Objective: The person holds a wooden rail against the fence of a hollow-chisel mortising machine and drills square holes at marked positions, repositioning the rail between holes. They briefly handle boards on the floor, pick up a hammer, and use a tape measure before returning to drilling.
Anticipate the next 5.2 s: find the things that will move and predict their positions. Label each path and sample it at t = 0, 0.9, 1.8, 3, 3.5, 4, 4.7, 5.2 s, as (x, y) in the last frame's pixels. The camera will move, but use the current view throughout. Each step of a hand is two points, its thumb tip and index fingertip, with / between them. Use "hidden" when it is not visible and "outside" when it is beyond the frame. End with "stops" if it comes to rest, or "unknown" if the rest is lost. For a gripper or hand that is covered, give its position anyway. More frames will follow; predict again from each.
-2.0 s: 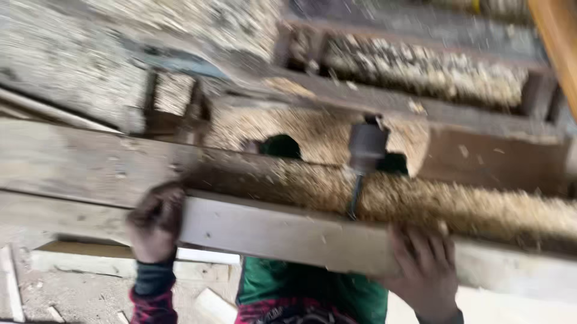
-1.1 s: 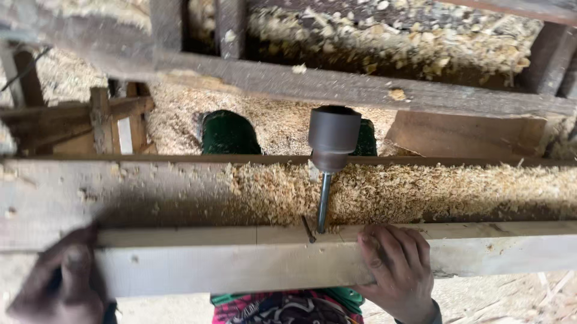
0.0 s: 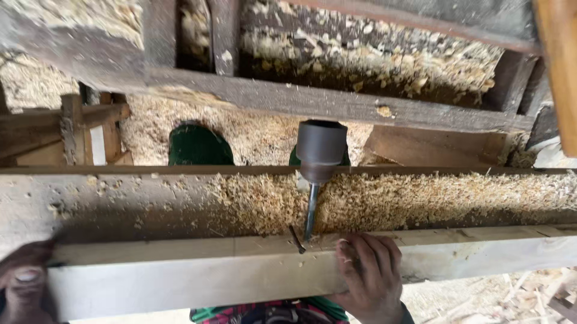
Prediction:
pale wooden rail with mortise slots: (316, 267) (303, 255) (319, 282) (323, 270) (322, 265) (322, 280) (332, 275) (323, 265)
left hand: (58, 267)/(58, 238) (18, 248)/(27, 241) (51, 284)/(64, 274) (50, 251)/(58, 242) (36, 241)/(42, 235) (57, 291)/(71, 283) (52, 255)/(51, 256) (34, 254)/(40, 253)
right hand: (308, 285)/(343, 238) (309, 281)/(340, 232) (331, 296)/(354, 257) (328, 298)/(352, 257) (325, 290)/(355, 246) (349, 296)/(363, 259) (332, 289)/(359, 247) (329, 292)/(360, 246)

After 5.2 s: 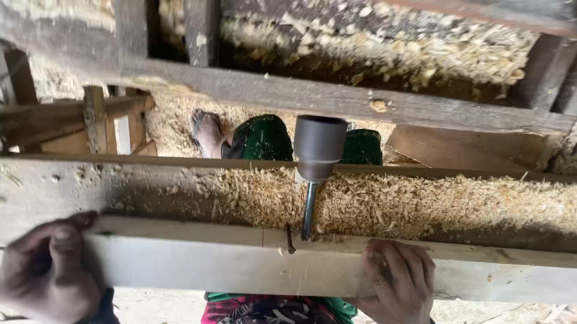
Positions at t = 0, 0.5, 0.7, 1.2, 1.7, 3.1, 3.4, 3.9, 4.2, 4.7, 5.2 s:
pale wooden rail with mortise slots: (329, 265) (330, 261) (333, 261) (311, 259) (333, 266) (325, 265) (332, 270) (325, 271) (329, 272) (329, 283) (331, 270)
left hand: (63, 232)/(68, 232) (50, 234)/(62, 231) (51, 249)/(61, 247) (6, 253)/(26, 251) (69, 228)/(70, 227) (65, 235)/(73, 235) (59, 254)/(64, 253) (55, 235)/(63, 238) (61, 232)/(69, 233) (84, 262)/(92, 263) (68, 228)/(70, 231)
right hand: (335, 294)/(370, 249) (326, 291)/(360, 240) (325, 293)/(355, 240) (306, 290)/(330, 242) (341, 299)/(368, 251) (347, 294)/(375, 255) (342, 302)/(370, 263) (337, 303)/(366, 254) (340, 292)/(373, 253) (350, 312)/(380, 268) (355, 287)/(384, 259)

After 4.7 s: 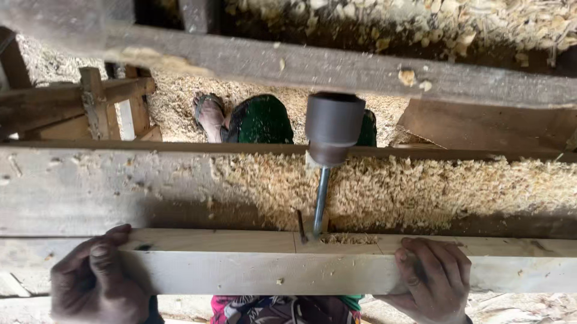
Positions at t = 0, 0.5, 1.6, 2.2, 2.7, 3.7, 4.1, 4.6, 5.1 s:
pale wooden rail with mortise slots: (347, 266) (349, 253) (349, 256) (346, 262) (358, 266) (350, 265) (351, 260) (370, 255) (363, 248)
left hand: (101, 249)/(109, 251) (82, 217)/(85, 219) (90, 219)/(94, 217) (87, 249)/(94, 248) (96, 225)/(107, 227) (107, 259)/(112, 259) (111, 240)/(113, 243) (118, 203)/(120, 202) (100, 204)/(103, 205)
right hand: (368, 294)/(399, 251) (372, 269)/(403, 241) (366, 276)/(396, 245) (389, 282)/(402, 252) (371, 282)/(398, 242) (407, 276)/(409, 263) (398, 288)/(414, 252) (379, 268)/(405, 235) (368, 274)/(402, 238)

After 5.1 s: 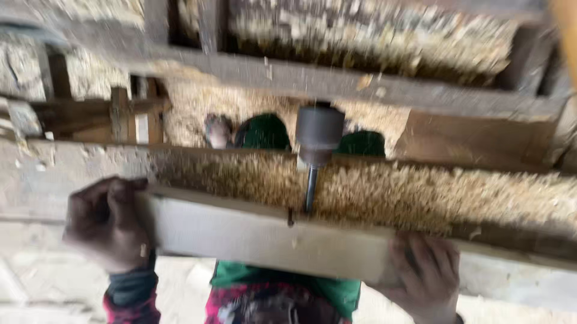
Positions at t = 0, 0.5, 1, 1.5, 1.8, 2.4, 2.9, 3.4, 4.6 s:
pale wooden rail with mortise slots: (356, 252) (357, 257) (348, 251) (344, 267) (345, 267) (349, 255) (358, 263) (352, 256) (329, 255)
left hand: (119, 200)/(121, 202) (124, 218)/(131, 221) (125, 220)/(128, 220) (129, 251)/(136, 256) (128, 247)/(135, 254) (140, 235)/(138, 225) (124, 209)/(130, 214) (130, 208)/(133, 211) (230, 259)/(236, 219)
right hand: (364, 283)/(395, 246) (378, 286)/(405, 240) (385, 282)/(414, 243) (389, 303)/(412, 255) (392, 300)/(411, 256) (385, 288)/(408, 245) (375, 289)/(401, 254) (386, 289)/(406, 254) (384, 289)/(411, 241)

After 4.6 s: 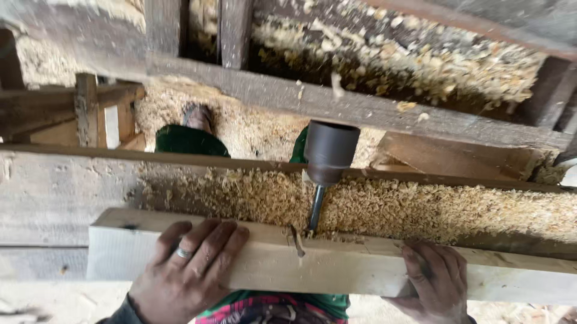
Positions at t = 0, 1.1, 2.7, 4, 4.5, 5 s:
pale wooden rail with mortise slots: (329, 264) (297, 264) (320, 221) (207, 194) (100, 235) (114, 229)
left hand: (227, 270)/(236, 229) (157, 246)/(160, 217) (213, 291)/(183, 260) (114, 272)/(110, 252) outside (36, 291)/(55, 287)
right hand: (377, 292)/(408, 249) (337, 287)/(357, 237) (357, 279)/(387, 257) unknown

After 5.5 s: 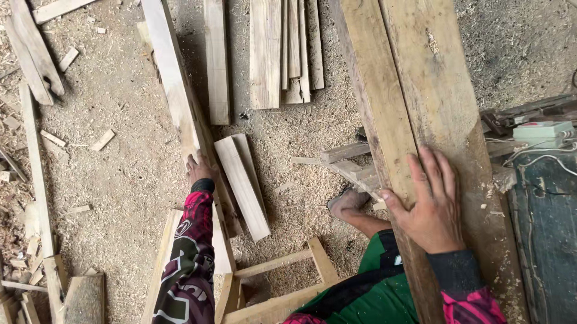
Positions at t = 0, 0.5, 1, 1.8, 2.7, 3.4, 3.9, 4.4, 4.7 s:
wooden rail with dark knot: (216, 59) (216, 59) (232, 60) (300, 152) outside outside outside outside outside
left hand: (221, 162)/(196, 140) (239, 119)/(211, 103) (240, 115)/(203, 95) (297, 280)/(302, 272) (297, 218)/(317, 219) (359, 321)/outside outside (393, 316)/outside (395, 306)/outside
right hand: (387, 192)/(412, 153) (383, 163)/(400, 112) (381, 174)/(401, 133) (335, 189)/(366, 155) outside outside outside outside outside

